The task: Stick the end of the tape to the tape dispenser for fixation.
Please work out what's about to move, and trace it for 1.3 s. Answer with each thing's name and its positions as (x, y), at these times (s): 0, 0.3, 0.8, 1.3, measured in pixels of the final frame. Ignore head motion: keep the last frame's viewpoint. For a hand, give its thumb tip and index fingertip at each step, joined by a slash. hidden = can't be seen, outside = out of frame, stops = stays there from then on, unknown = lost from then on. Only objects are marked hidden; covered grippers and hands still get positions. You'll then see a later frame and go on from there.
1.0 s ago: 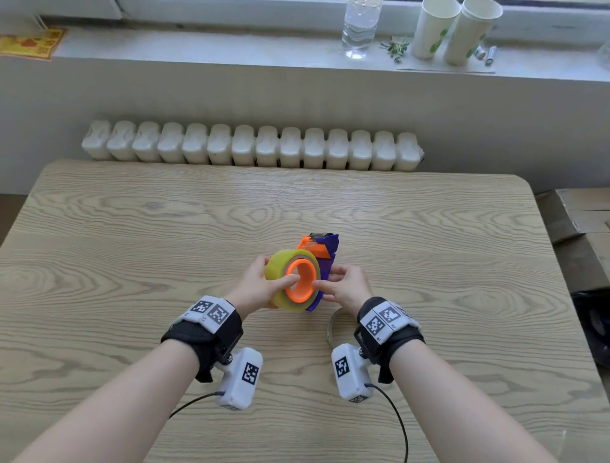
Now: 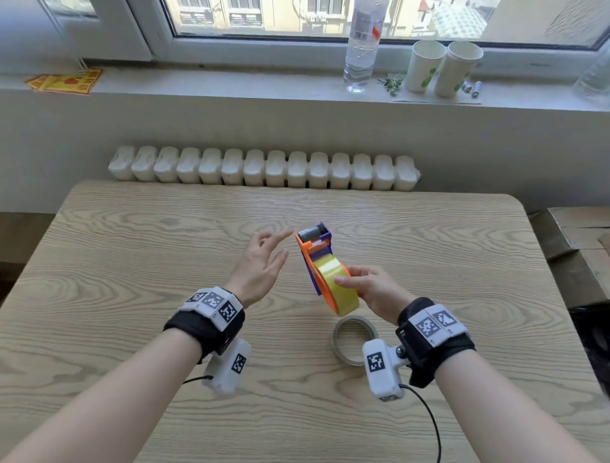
left hand: (285, 250)/(292, 231) (274, 251)/(278, 237) (267, 291)/(270, 279) (273, 305)/(280, 295)
right hand: (334, 281)/(325, 277) (341, 287)/(330, 275) (340, 292)/(332, 283) (344, 291)/(331, 290)

